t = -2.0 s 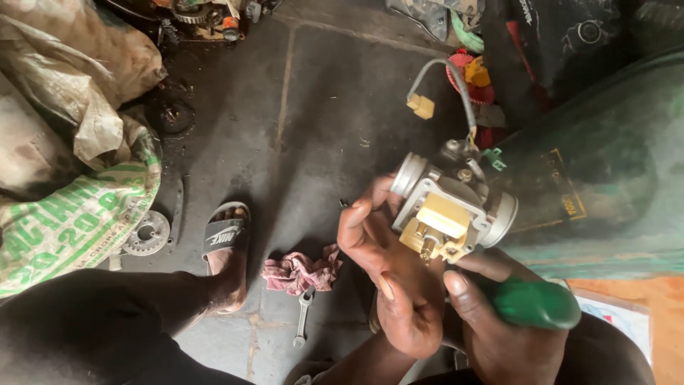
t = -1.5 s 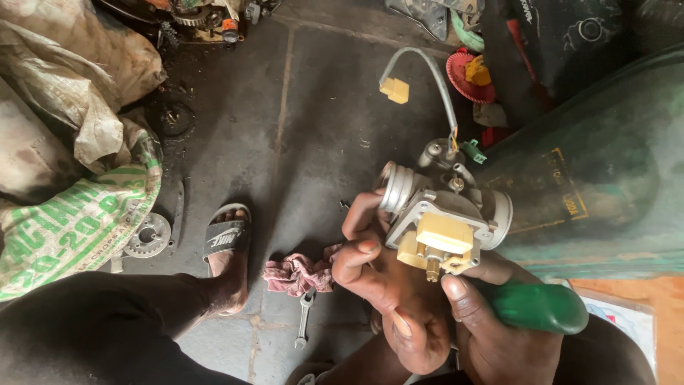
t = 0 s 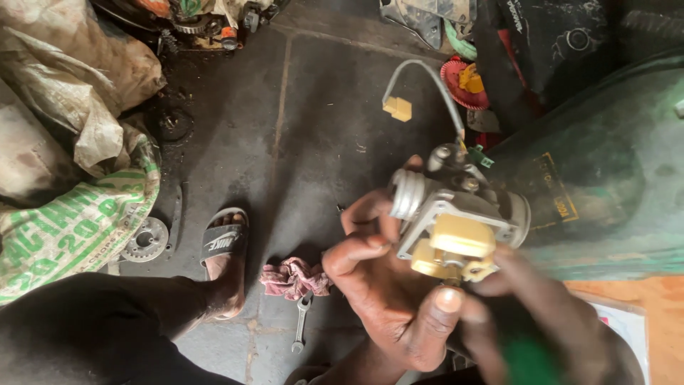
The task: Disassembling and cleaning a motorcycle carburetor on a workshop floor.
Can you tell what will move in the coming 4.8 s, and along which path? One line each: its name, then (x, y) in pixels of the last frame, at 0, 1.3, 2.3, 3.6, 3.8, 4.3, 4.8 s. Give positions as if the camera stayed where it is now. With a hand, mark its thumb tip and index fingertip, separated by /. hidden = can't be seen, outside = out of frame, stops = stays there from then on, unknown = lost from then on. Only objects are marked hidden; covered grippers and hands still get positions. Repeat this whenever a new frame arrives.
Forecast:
metal carburetor body with wires: (457, 212) (465, 207) (464, 210) (373, 191) (358, 178) (347, 171) (342, 170)
green-handled screwdriver: (529, 361) (594, 340) (600, 327) (422, 216) (445, 206) (443, 245) (406, 195)
yellow plastic carburetor float: (456, 247) (466, 236) (454, 231) (373, 209) (362, 201) (355, 198) (348, 196)
left hand: (455, 293)/(373, 233) (475, 286)/(408, 205) (444, 264)/(404, 188) (363, 191)/(368, 175) (348, 184)/(346, 165) (345, 182)/(333, 158) (338, 182)/(328, 158)
right hand: (478, 301)/(502, 289) (494, 282)/(524, 259) (498, 293)/(508, 251) (383, 226)/(394, 190) (397, 211)/(408, 183) (421, 225)/(423, 217) (396, 229)/(408, 191)

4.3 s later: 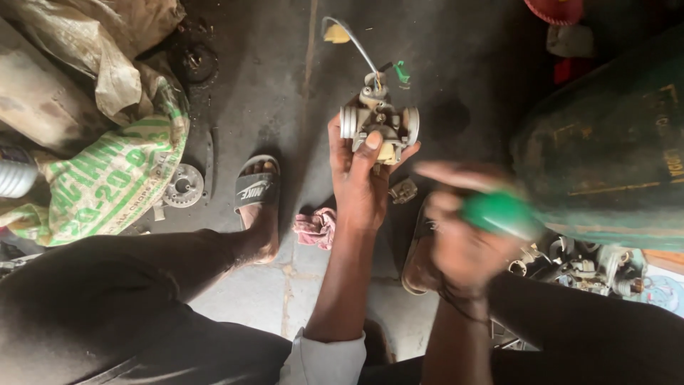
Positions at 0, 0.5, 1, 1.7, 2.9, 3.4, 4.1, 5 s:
metal carburetor body with wires: (378, 121) (372, 119) (362, 121) (363, 116) (357, 121) (360, 121) (362, 105) (369, 114)
green-handled screwdriver: (496, 215) (450, 150) (411, 162) (454, 154) (422, 157) (416, 158) (426, 148) (420, 157)
yellow plastic carburetor float: (387, 153) (379, 151) (370, 157) (368, 153) (362, 157) (366, 157) (361, 144) (369, 151)
left hand: (375, 134)/(361, 105) (367, 134)/(356, 105) (360, 139)/(346, 104) (358, 134)/(347, 105) (349, 133)/(343, 107) (351, 137)/(347, 106) (342, 120)/(356, 95) (351, 128)/(365, 97)
right hand: (469, 189)/(472, 179) (435, 191)/(454, 145) (416, 185)/(433, 153) (439, 188)/(465, 148) (407, 181)/(434, 144) (407, 186)/(427, 152) (432, 176)/(429, 147) (415, 187)/(431, 156)

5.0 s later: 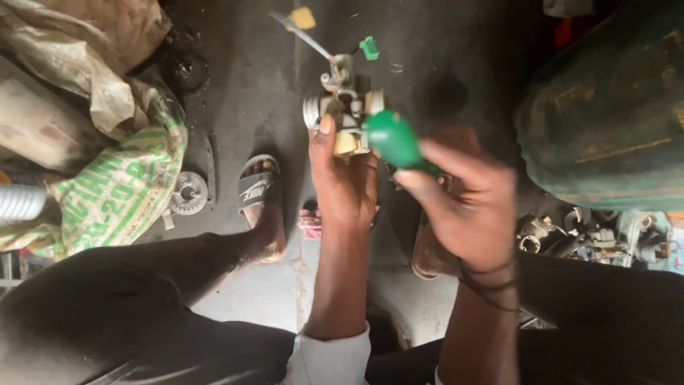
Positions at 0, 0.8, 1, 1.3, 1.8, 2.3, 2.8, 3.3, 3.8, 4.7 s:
green-handled screwdriver: (395, 142) (446, 146) (422, 164) (424, 164) (430, 165) (434, 162) (436, 162) (433, 167) (432, 171) (419, 187)
yellow plastic carburetor float: (347, 143) (331, 135) (334, 134) (340, 136) (344, 137) (345, 138) (348, 137) (345, 137) (345, 138) (338, 141)
left hand: (325, 121)/(338, 89) (285, 113)/(334, 77) (288, 112)/(336, 79) (295, 115)/(349, 86) (300, 114)/(353, 88) (302, 116)/(353, 90) (305, 115)/(352, 87) (301, 115)/(350, 89) (305, 113)/(359, 88) (288, 114)/(348, 90)
right hand: (395, 174)/(407, 141) (391, 157)/(398, 148) (366, 164)/(373, 144) (367, 160)/(378, 140) (369, 161)/(378, 143) (371, 160)/(378, 149) (374, 158)/(379, 151) (370, 158)/(378, 155) stops

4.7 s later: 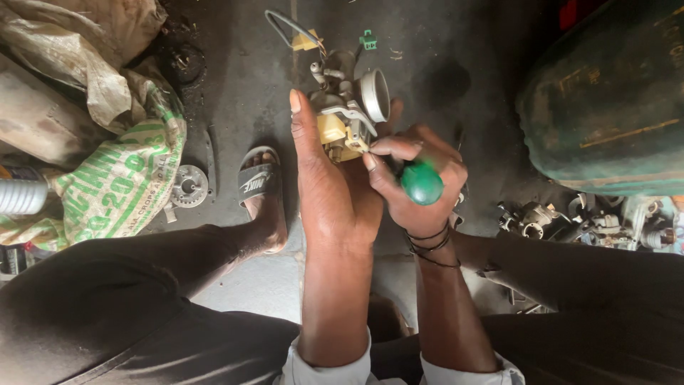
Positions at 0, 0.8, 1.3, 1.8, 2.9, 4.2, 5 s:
metal carburetor body with wires: (348, 104) (346, 108) (347, 108) (347, 109) (322, 114) stops
green-handled screwdriver: (421, 182) (422, 180) (418, 180) (416, 174) (412, 194) (379, 219) (379, 219)
left hand: (284, 108)/(346, 82) (283, 113)/(347, 88) (284, 110)/(352, 89) (285, 111)/(349, 84) (291, 109)/(322, 96) (294, 116)/(325, 103) (299, 116)/(311, 109)
right hand: (370, 156)/(377, 146) (364, 165)/(376, 144) (367, 156)/(374, 146) (373, 163)/(379, 154) (395, 198)/(408, 203) (343, 150)/(347, 136) (347, 144)/(350, 135)

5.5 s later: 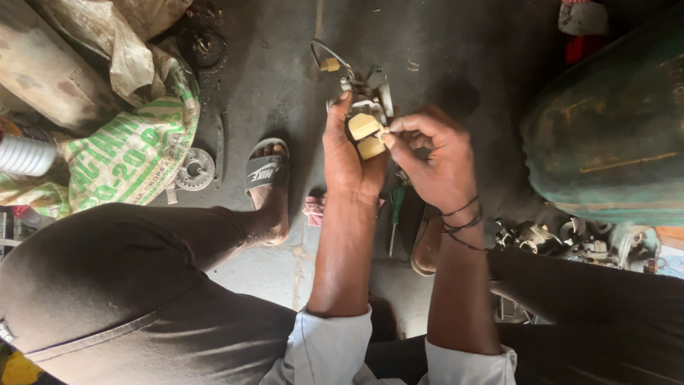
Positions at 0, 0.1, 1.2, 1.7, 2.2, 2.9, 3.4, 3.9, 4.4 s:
metal carburetor body with wires: (362, 102) (358, 107) (353, 117) (357, 112) (370, 106) (363, 90) (356, 92) (351, 100) (336, 91)
green-handled screwdriver: (397, 209) (397, 209) (397, 209) (397, 209) (394, 204) (395, 184) (390, 171) (383, 153) (373, 128)
yellow plastic carburetor float: (368, 135) (378, 137) (399, 186) (398, 183) hidden hidden (394, 175) stops
left hand: (342, 98)/(360, 91) (338, 96)/(356, 91) (334, 108)/(348, 101) (339, 98)/(347, 102) (359, 102)/(364, 95) (350, 84)/(356, 74) (341, 85)/(357, 72) (334, 93)/(347, 82) (310, 97)/(329, 86)
right hand: (388, 138)/(392, 130) (398, 141)/(402, 130) (402, 186)/(407, 184) (401, 182)/(404, 180) (395, 203)/(403, 204) (403, 183)/(403, 182) (374, 193)/(373, 194) (373, 183)/(374, 190) (377, 143)/(379, 147)

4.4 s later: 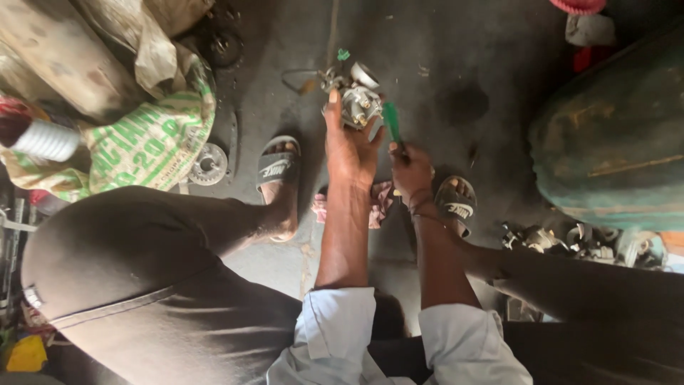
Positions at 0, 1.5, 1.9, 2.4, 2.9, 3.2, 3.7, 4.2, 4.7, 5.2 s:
metal carburetor body with wires: (355, 95) (360, 60) (368, 55) (385, 50) (367, 73) (333, 81) (387, 111) (419, 122) (412, 137) (400, 138)
green-handled screwdriver: (394, 130) (386, 121) (393, 115) (396, 122) (386, 140) (389, 115) (467, 138) (469, 139) (456, 147) (439, 150)
left hand: (331, 100)/(348, 90) (333, 56)/(367, 53) (340, 55)/(376, 47) (367, 50)/(390, 52) (350, 60)/(368, 74) (308, 72)/(337, 68) (369, 106)/(378, 112) (402, 120)/(406, 121) (389, 138)/(398, 132) (378, 139)/(388, 133)
right hand: (391, 147)/(393, 151) (391, 147)/(393, 161) (395, 142)/(396, 148) (394, 152)/(391, 165) (388, 164)/(387, 171) (427, 140)/(421, 136) (486, 106)/(474, 108) (475, 109)/(458, 115) (473, 119)/(451, 137) (473, 126)/(447, 143)

